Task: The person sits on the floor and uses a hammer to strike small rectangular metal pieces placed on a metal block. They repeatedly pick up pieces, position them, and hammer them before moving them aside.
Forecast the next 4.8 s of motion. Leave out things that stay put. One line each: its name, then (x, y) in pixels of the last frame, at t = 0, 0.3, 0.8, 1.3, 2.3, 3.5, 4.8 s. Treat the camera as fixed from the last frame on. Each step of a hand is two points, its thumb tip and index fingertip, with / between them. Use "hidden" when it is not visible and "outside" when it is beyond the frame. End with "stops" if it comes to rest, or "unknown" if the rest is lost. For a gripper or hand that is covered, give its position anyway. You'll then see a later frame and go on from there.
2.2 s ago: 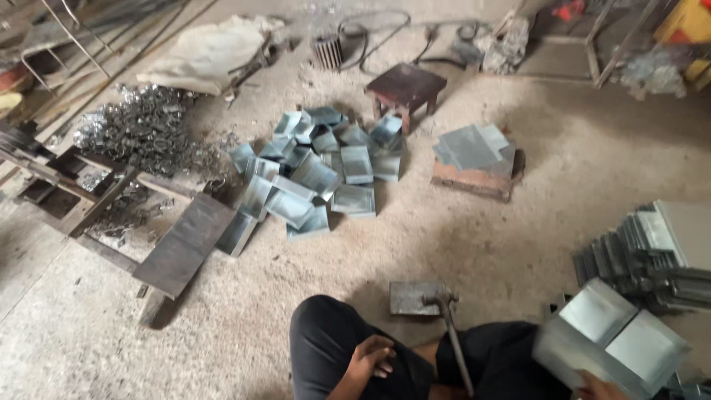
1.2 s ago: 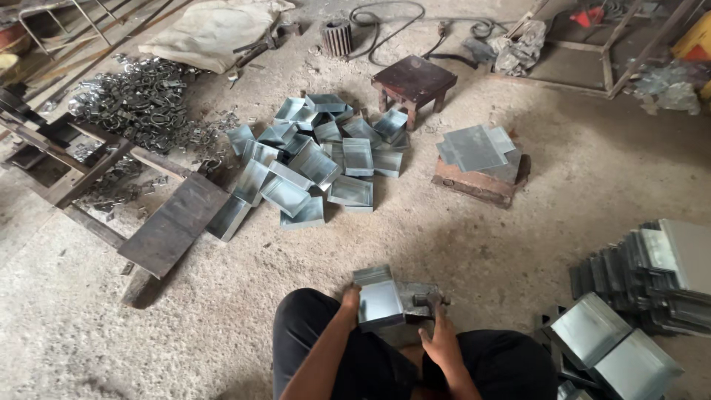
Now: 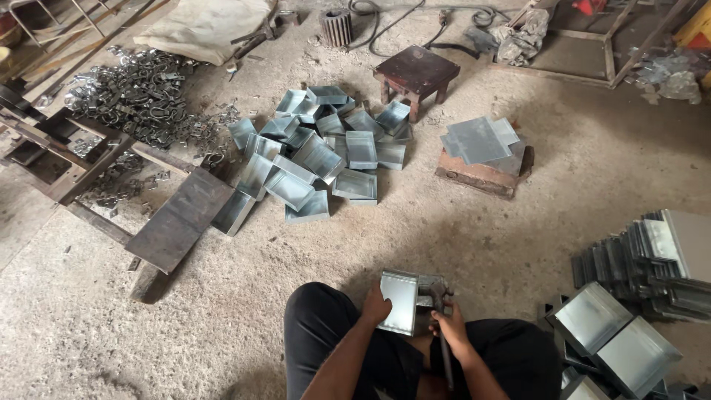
ball-peen hammer: (441, 319) (442, 310) (442, 313) (444, 313) (437, 314) (448, 317) (458, 316)
shallow sheet-metal tray: (398, 302) (396, 297) (397, 296) (399, 296) (394, 299) (407, 308) (409, 287)
left hand: (390, 296)/(378, 273) (388, 293)/(377, 269) (387, 292)/(374, 268) (389, 290)/(380, 270) (389, 283)/(377, 266) (394, 287)/(408, 276) (416, 284)/(420, 271)
right hand: (429, 307)/(438, 297) (430, 302)/(438, 300) (431, 298)/(430, 306) (433, 296)/(432, 299) (427, 295)/(428, 297) (439, 314)/(451, 299) (448, 311)/(458, 298)

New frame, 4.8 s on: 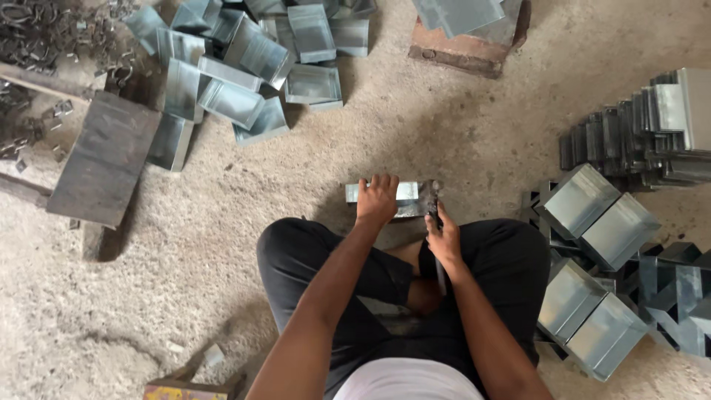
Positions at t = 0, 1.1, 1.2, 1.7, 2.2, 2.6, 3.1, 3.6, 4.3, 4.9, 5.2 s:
ball-peen hammer: (435, 218) (438, 193) (437, 198) (436, 197) (421, 221) (392, 202) (447, 222) (443, 236) (442, 220) (430, 228) (420, 246)
shallow sheet-metal tray: (382, 193) (379, 188) (380, 189) (382, 190) (403, 187) (405, 177) (385, 193) (377, 193) (391, 193) (407, 185) (410, 186)
left hand: (389, 189)/(393, 174) (387, 186)/(392, 172) (387, 186)/(392, 171) (390, 181)/(393, 170) (384, 201)/(376, 182) (387, 199)/(379, 186) (367, 195)/(352, 178) (402, 210)/(396, 186) (398, 183)/(388, 185) (380, 193)/(382, 190) (384, 191)/(387, 188)
right hand: (425, 212)/(435, 196) (432, 198)/(442, 176) (430, 200)/(440, 177) (427, 196)/(438, 173) (415, 237)/(428, 210) (388, 215)/(392, 195) (439, 229)/(445, 212) (434, 237)/(443, 224) (433, 223)/(446, 210) (421, 251)/(436, 228) (414, 260)/(424, 239)

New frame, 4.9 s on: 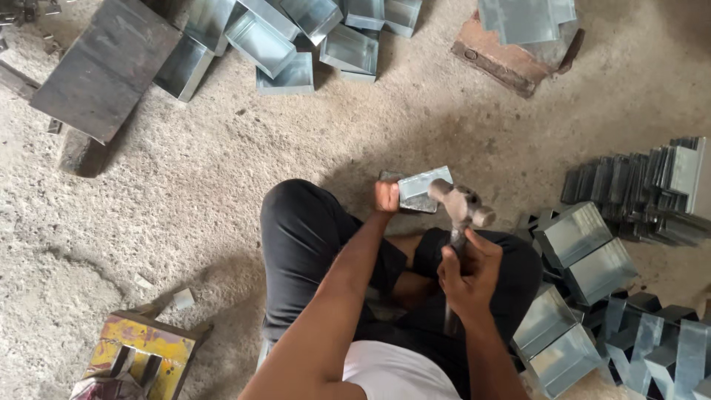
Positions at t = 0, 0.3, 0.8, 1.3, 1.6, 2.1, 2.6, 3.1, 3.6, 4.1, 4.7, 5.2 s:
ball-peen hammer: (459, 233) (434, 248) (465, 277) (440, 269) (452, 228) (436, 225) (434, 220) (432, 220) (434, 221) (446, 228) (461, 196) (459, 196)
shallow sheet-metal tray: (424, 184) (429, 187) (383, 193) (381, 194) (387, 198) (385, 196) (398, 175) stops
left hand: (396, 186)/(398, 184) (402, 185)/(405, 183) (413, 198)/(403, 193) (397, 182)/(409, 167) (392, 182)/(408, 176) (395, 177)/(408, 172) (409, 177)/(418, 161) (407, 193)/(413, 167) (408, 190)/(416, 168) (416, 171)/(419, 164) stops
right hand: (444, 254)/(465, 235) (425, 260)/(439, 242) (456, 277)/(468, 261) (433, 276)/(441, 259) (443, 239)/(455, 225) (429, 224)/(441, 215) (427, 215)/(438, 207) (425, 217)/(441, 207) (424, 219)/(441, 208) (437, 229)/(457, 210) (454, 207)/(472, 180) (448, 214)/(461, 188)

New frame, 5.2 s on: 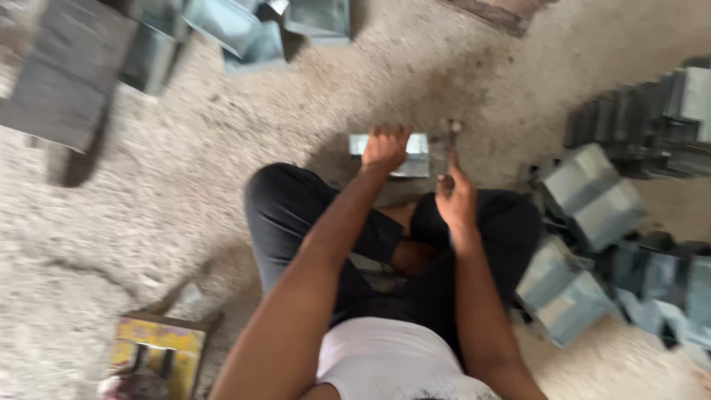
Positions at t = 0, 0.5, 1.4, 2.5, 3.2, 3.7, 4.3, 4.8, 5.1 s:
ball-peen hammer: (451, 156) (461, 168) (438, 194) (444, 194) (443, 198) (438, 202) (477, 209) (420, 182) (453, 203)
shallow sheet-metal tray: (388, 146) (389, 144) (380, 153) (387, 162) (384, 156) (418, 139) (427, 136) (427, 139) (426, 143)
left hand: (400, 138)/(403, 128) (402, 137)/(405, 127) (405, 156)/(403, 136) (407, 144)/(391, 154) (422, 142)/(403, 144) (395, 112)/(392, 134) (395, 138)/(398, 146) (395, 136)/(396, 151) (401, 137)/(400, 149)
right hand: (443, 176)/(452, 147) (446, 182)/(466, 160) (431, 201)/(444, 175) (437, 204)/(452, 184) (430, 208)/(446, 188) (426, 213)/(441, 192) (453, 233)/(485, 216) (425, 203)/(432, 175) (447, 220)/(459, 194)

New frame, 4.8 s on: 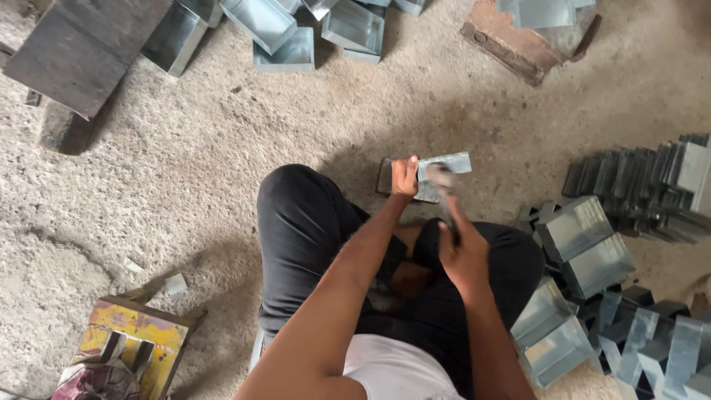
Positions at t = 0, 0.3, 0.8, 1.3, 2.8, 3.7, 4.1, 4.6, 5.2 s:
ball-peen hammer: (447, 202) (466, 231) (464, 221) (449, 231) (428, 185) (407, 189) (434, 222) (433, 230) (450, 232)
shallow sheet-metal tray: (443, 167) (444, 170) (395, 153) (402, 166) (437, 146) (422, 153) (414, 148) outside outside
left hand: (415, 157)/(411, 172) (422, 159)/(417, 171) (412, 186)/(419, 174) (386, 159)/(379, 135) (449, 156)/(455, 142) (428, 171)/(451, 141) (412, 157)/(415, 118) (324, 106)/(327, 91) (382, 190)/(385, 188)
right hand: (446, 223)/(461, 197) (456, 244)/(471, 222) (446, 232)/(461, 215) (434, 232)/(437, 224) (424, 197)/(429, 196) (409, 200)/(415, 197) (429, 217)/(419, 222) (416, 237)/(421, 226) (527, 305)/(534, 309)

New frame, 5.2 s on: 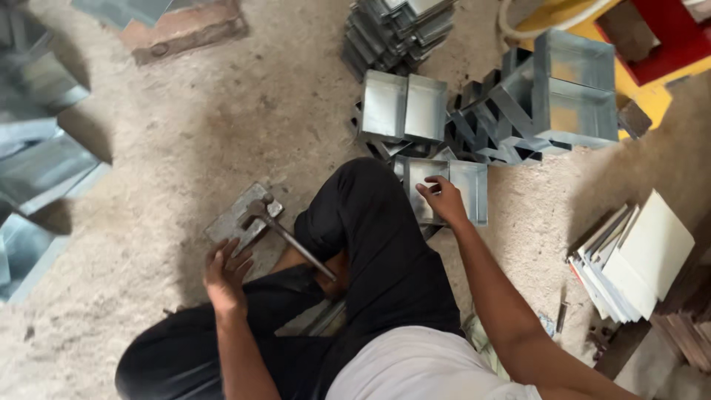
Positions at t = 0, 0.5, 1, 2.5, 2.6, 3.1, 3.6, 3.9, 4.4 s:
ball-peen hammer: (280, 230) (280, 230) (280, 230) (294, 199) (289, 194) (271, 173) (255, 194) (292, 212) (247, 218)
shallow sheet-metal tray: (427, 189) (391, 143) (260, 255) (243, 212) (226, 204) (222, 209) (221, 207) (222, 206) (233, 171)
left hand: (217, 253)/(226, 241) (234, 242)/(254, 228) (236, 242)/(246, 233) (236, 192)/(239, 176) (236, 197)/(233, 178) (230, 194)/(224, 186) (233, 193)/(229, 187) (229, 191)/(223, 181) (241, 197)/(209, 194)
right hand: (419, 187)/(428, 182) (407, 171)/(401, 166) (282, 228)/(273, 209) (302, 204)/(287, 180) (300, 203)/(289, 179) (285, 185)/(277, 161) (281, 202)/(257, 176) (303, 219)/(292, 194) (279, 243)/(269, 201)

